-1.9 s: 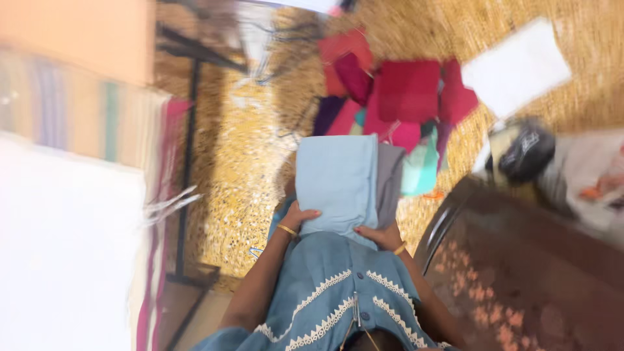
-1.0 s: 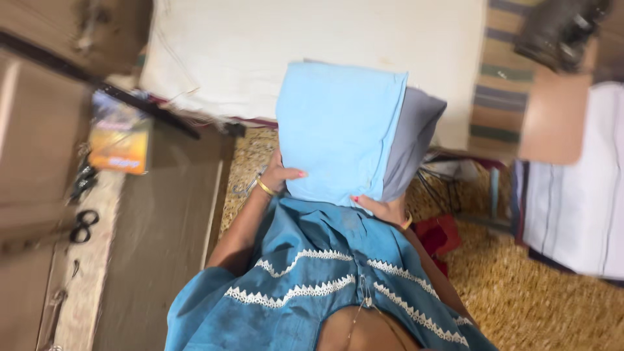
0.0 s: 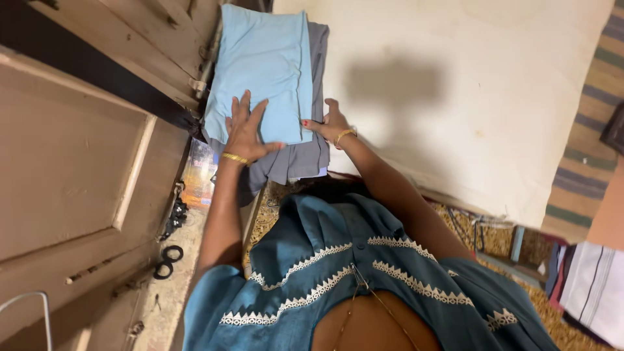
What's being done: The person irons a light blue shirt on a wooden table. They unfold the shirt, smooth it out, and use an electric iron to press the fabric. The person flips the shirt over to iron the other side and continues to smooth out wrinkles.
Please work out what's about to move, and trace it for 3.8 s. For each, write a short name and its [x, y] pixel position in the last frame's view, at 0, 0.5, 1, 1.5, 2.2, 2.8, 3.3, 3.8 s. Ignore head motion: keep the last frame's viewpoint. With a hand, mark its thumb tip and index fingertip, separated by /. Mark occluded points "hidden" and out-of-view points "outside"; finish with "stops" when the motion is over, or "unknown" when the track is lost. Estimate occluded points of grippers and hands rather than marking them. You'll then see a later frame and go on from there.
light blue garment: [261, 76] [253, 66] [338, 52] [430, 42] [462, 66] [436, 82] [429, 89] [427, 88]
folded grey garment: [297, 146] [476, 45] stops
left hand: [277, 147]/[264, 103] [260, 136]/[252, 121] [329, 35]/[334, 26] outside [408, 102]/[402, 79] [348, 110]/[366, 116] [340, 108]/[340, 108] [332, 102]/[331, 103]
right hand: [303, 123]/[328, 99] [318, 115]/[331, 102] [350, 85]/[373, 56] [487, 66]/[485, 61] [461, 130]/[463, 131] [376, 147]/[378, 139] [440, 142]/[452, 123] [466, 129]/[465, 131]

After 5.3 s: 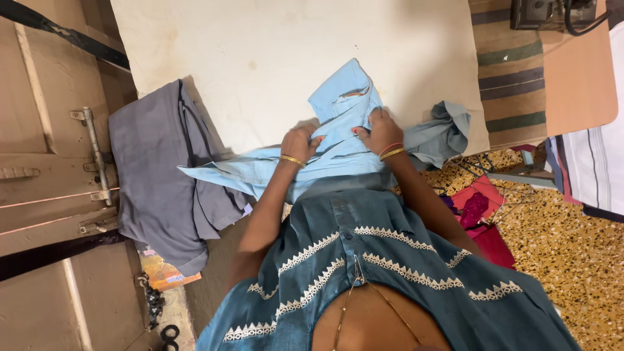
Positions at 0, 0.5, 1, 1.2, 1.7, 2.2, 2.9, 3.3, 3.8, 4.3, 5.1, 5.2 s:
light blue garment: [339, 146] [339, 122] [332, 140] [334, 135] [307, 65] [296, 79] [324, 77] [316, 106] [288, 13] [289, 31] [302, 67] [297, 66]
left hand: [323, 135]/[314, 130] [268, 150]/[262, 152] [320, 114]/[300, 101] [319, 96]/[297, 79] [258, 75]/[251, 83] [256, 93]/[250, 99] [222, 75]/[210, 75] [227, 111]/[233, 103] outside [300, 130]/[295, 103] [230, 156]/[235, 144] [225, 143]/[231, 130]
right hand: [357, 131]/[373, 122] [398, 91]/[408, 92] [332, 86]/[334, 66] [324, 79]/[323, 74] [402, 6]/[401, 10] [321, 54]/[336, 45] [422, 23]/[436, 13] [380, 71]/[375, 53] outside [417, 103]/[432, 89] [444, 116]/[452, 110] [441, 117]/[447, 115]

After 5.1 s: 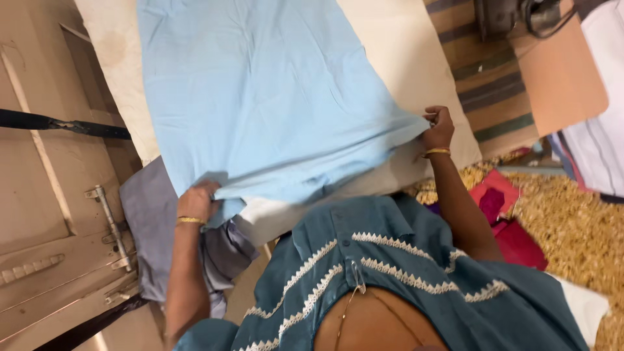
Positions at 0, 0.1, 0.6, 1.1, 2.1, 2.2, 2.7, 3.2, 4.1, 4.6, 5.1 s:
light blue garment: [268, 102] [263, 102] [281, 93] [294, 85] [293, 106] [291, 104] [305, 116] [285, 116] [277, 115] [256, 71] [219, 0]
left hand: [217, 200]/[220, 187] [210, 189]/[212, 176] [211, 186]/[213, 178] [218, 196]/[220, 184] [157, 218]/[152, 219] [147, 219]/[140, 218] [174, 248]/[173, 244] [137, 267]/[144, 256] [160, 265]/[155, 266] [88, 160]/[84, 158] outside
right hand: [424, 115]/[430, 107] [423, 116]/[428, 112] [495, 72]/[492, 66] [512, 80]/[517, 77] [516, 89]/[511, 87] [518, 91]/[512, 91] [511, 101]/[513, 97] [490, 106]/[497, 103] [500, 111]/[498, 115] outside unknown

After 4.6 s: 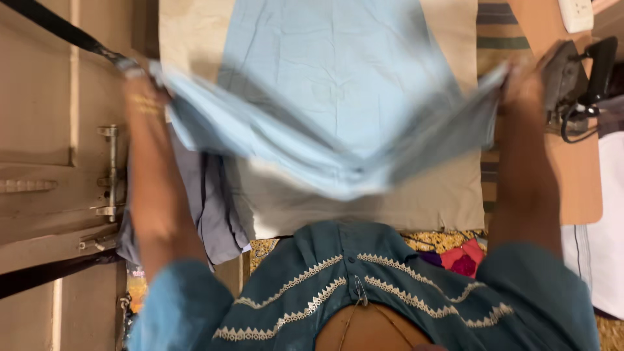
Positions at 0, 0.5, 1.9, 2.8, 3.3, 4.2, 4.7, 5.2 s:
light blue garment: [336, 107] [320, 38] [339, 120] [334, 138] [332, 141] [327, 130] [327, 99] [327, 99]
left hand: [144, 127]/[141, 123] [52, 49]/[48, 43] [161, 202]/[145, 189] [355, 230]/[360, 211] [345, 206]/[352, 197] [357, 200]/[355, 187] [272, 138]/[245, 130] [234, 83]/[220, 68]

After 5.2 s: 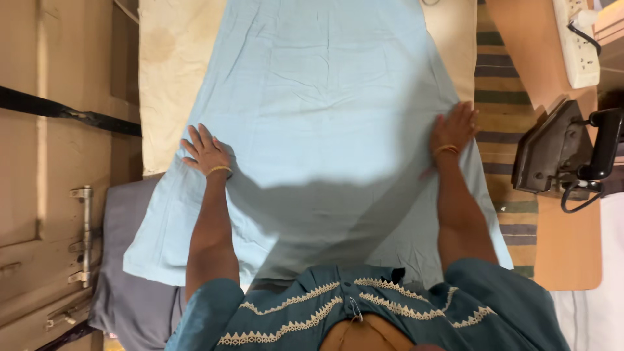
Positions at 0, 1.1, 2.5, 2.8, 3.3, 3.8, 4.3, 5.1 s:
light blue garment: [322, 146] [322, 146] [322, 146] [322, 146] [310, 140] [305, 146] [307, 144] [312, 170]
left hand: [221, 140]/[205, 124] [255, 33]/[247, 15] [313, 158]/[306, 135] [317, 170]/[309, 147] [394, 270]/[406, 266] [432, 314]/[447, 282] [415, 290]/[429, 283] [393, 253]/[400, 234]
right hand: [427, 116]/[449, 100] [392, 9]/outside [420, 158]/[436, 138] [454, 207]/[475, 188] [505, 254]/[515, 258] [522, 234]/[526, 239] [518, 237]/[528, 236] [478, 249]/[498, 234]

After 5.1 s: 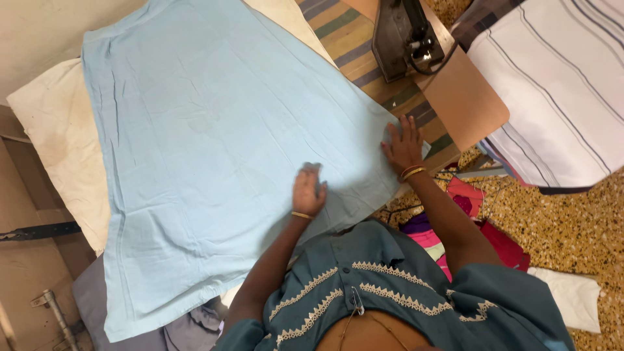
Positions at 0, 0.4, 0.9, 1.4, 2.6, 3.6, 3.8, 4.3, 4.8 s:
light blue garment: [229, 156] [229, 156] [229, 156] [229, 156] [226, 189] [239, 190] [239, 194] [231, 207] [232, 212]
electric iron with black handle: [405, 37] [400, 41] [405, 52] [356, 152] [367, 148] [309, 159] [314, 188] [296, 173] [281, 170]
left hand: [323, 185]/[318, 167] [292, 177]/[274, 162] [293, 177]/[275, 162] [283, 174]/[267, 160] [299, 259]/[294, 256] [221, 292]/[207, 294] [234, 283]/[221, 287] [227, 277]/[230, 271] [236, 280]/[235, 277]
right hand: [383, 143]/[389, 123] [406, 35]/[424, 11] [400, 38]/[415, 17] [343, 148]/[344, 134] [356, 161]/[352, 150] [285, 171]/[281, 158] [297, 208]/[285, 202] [275, 194]/[265, 184] [257, 188]/[248, 178]

